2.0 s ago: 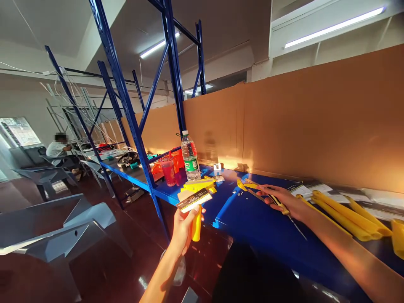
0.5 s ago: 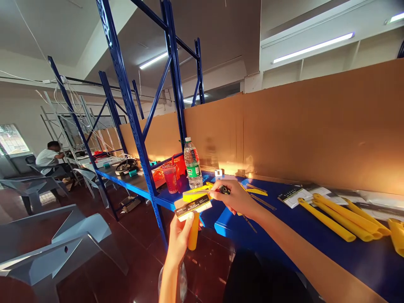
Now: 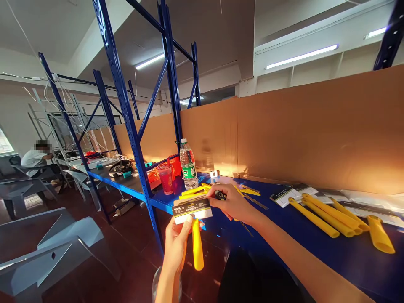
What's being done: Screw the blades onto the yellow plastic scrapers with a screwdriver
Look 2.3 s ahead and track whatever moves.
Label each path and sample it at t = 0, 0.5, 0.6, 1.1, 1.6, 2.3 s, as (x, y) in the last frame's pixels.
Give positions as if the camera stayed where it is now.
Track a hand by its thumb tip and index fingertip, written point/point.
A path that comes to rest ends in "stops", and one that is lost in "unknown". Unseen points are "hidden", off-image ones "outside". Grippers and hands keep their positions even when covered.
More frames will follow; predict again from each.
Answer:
yellow scraper with card sleeve: (196, 233) (202, 250) (205, 246) (209, 218) (206, 217) (199, 227)
black and yellow screwdriver: (232, 212) (223, 204) (221, 203) (233, 195) (232, 208) (238, 212)
left hand: (192, 215)/(193, 212) (198, 209)/(201, 218) (204, 208)/(203, 220) (208, 204)/(213, 203) (206, 205)/(207, 211) (200, 204)/(196, 218)

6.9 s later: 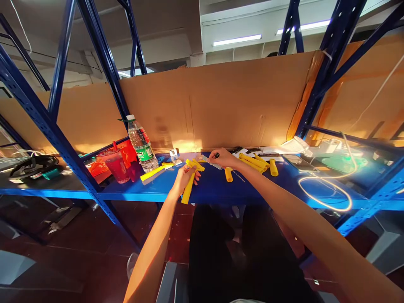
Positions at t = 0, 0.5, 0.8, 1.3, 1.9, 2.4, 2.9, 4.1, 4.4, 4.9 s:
yellow scraper body: (190, 179) (218, 190) (195, 183) (194, 187) (193, 186) (170, 182) (167, 182) (212, 189) (217, 194) (214, 196)
black and yellow screwdriver: (227, 167) (252, 171) (220, 153) (211, 155) (209, 156) hidden hidden (247, 211) stops
thin metal blade: (210, 162) (233, 171) (200, 163) (192, 167) (187, 171) (155, 168) (150, 169) (212, 171) (218, 174) hidden
yellow plastic clamp strip: (196, 163) (196, 163) (196, 163) (196, 163) (196, 163) (196, 163) (191, 164) (237, 173) (231, 172) (223, 173)
left hand: (200, 164)/(197, 169) (227, 171)/(224, 175) (202, 166)/(201, 171) (199, 166)/(199, 171) (194, 164)/(197, 172) (165, 159)/(169, 170) (162, 160)/(170, 170) (214, 167)/(216, 177) (224, 173)/(225, 183) (233, 183)/(227, 183)
right hand: (207, 160)/(209, 162) (220, 162)/(221, 163) (198, 156)/(200, 156) (191, 156)/(194, 158) (188, 161)/(192, 164) (194, 163)/(197, 161) (188, 165)/(190, 159) (244, 176)/(249, 177) (241, 175)/(242, 176) (229, 180)/(232, 175)

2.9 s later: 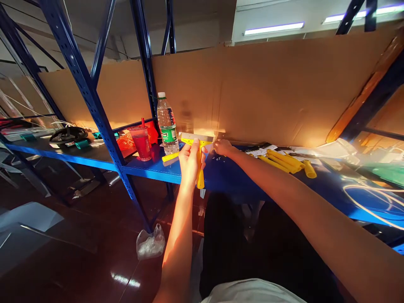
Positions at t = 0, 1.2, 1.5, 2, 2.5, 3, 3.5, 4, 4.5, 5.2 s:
yellow scraper body: (199, 160) (250, 174) (257, 179) (251, 182) (248, 182) (223, 167) (215, 162) (218, 163) (219, 163) (222, 163)
black and yellow screwdriver: hidden (301, 202) (299, 201) (290, 203) (287, 203) (266, 159) (249, 145) (253, 146) (256, 147) (258, 148)
thin metal blade: (196, 136) (254, 148) (262, 150) hidden hidden hidden hidden hidden hidden hidden
yellow plastic clamp strip: (212, 152) (287, 159) (276, 158) (263, 159) (260, 159) (222, 141) (212, 140) (217, 142) (219, 143) (221, 143)
left hand: (199, 134)/(202, 149) (257, 150)/(253, 163) (273, 156)/(265, 170) (279, 169)/(266, 171) (274, 164)/(262, 171) (237, 142)/(230, 151) (222, 138)/(220, 145) (233, 142)/(224, 149) (232, 142)/(225, 150) (231, 143)/(227, 151)
right hand: (210, 153)/(211, 147) (305, 159)/(303, 165) (295, 161)/(291, 163) (273, 167)/(274, 163) (273, 164)/(271, 167) (227, 148)/(236, 145) (218, 141)/(222, 139) (223, 142)/(225, 142) (226, 144)/(227, 143) (225, 143)/(230, 144)

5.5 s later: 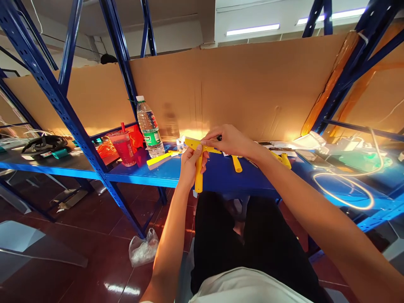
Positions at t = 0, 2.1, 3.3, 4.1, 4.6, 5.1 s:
yellow scraper body: (199, 163) (193, 141) (198, 161) (203, 162) stops
black and yellow screwdriver: (224, 142) hidden hidden (203, 135) (203, 140) (206, 139)
yellow plastic clamp strip: (197, 144) (186, 128) (193, 145) (200, 146) (201, 148) (204, 150)
left hand: (205, 144)/(204, 152) (189, 126)/(189, 134) (199, 142)/(197, 149) (204, 144)/(204, 152) (204, 144)/(204, 153) (207, 148)/(207, 157)
right hand: (202, 143)/(203, 145) (212, 215)/(207, 209) unknown

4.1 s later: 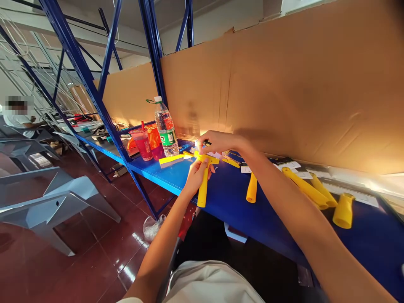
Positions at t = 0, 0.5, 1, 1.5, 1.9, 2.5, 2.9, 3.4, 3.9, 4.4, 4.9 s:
black and yellow screwdriver: (211, 146) (212, 151) (215, 150) (218, 151) (225, 153) (224, 158) (222, 158) (227, 149) (226, 148) (222, 150) (222, 149)
yellow plastic clamp strip: (206, 158) (207, 160) (211, 163) (212, 164) (198, 155) stops
right hand: (202, 155)/(203, 153) (204, 159)/(203, 156) (201, 164)/(208, 157) (204, 164)/(209, 157) (215, 165)/(218, 160) (213, 170)/(212, 165) (210, 170)/(213, 166) (215, 157)/(218, 155) (211, 158)/(213, 154) (206, 161)/(209, 157) (206, 160)/(210, 155)

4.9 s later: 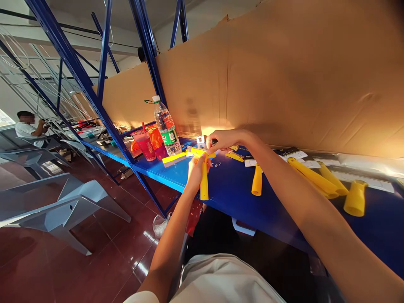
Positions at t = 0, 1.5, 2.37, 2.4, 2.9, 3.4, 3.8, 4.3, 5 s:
yellow scraper with card sleeve: (257, 178) (257, 178) (257, 178) (257, 178) (257, 178) (257, 178) (257, 178) (252, 180) (244, 177)
yellow scraper body: (204, 171) (206, 175) (208, 174) (208, 174) (210, 175) (215, 169) (215, 165) (210, 164) (198, 161)
black and yellow screwdriver: (224, 145) (241, 162) (242, 162) (242, 162) (249, 172) (250, 170) (250, 171) (250, 165) (242, 146)
yellow plastic clamp strip: (203, 153) (212, 157) (213, 156) (213, 156) (216, 157) (220, 154) (221, 153) (214, 148) (199, 143)
left hand: (207, 152)/(209, 161) (216, 157)/(213, 165) (216, 157)/(215, 165) (216, 157)/(215, 165) (219, 158)/(218, 160) (225, 168)/(228, 156) (222, 166)/(230, 157) (218, 157)/(214, 150) (198, 153)/(196, 146)
right hand: (208, 157)/(213, 152) (226, 158)/(228, 163) (223, 158)/(223, 161) (223, 159)/(223, 162) (224, 159)/(224, 164) (228, 155)/(227, 159) (227, 155)/(226, 158) (230, 140)/(236, 146) (242, 135)/(254, 135)

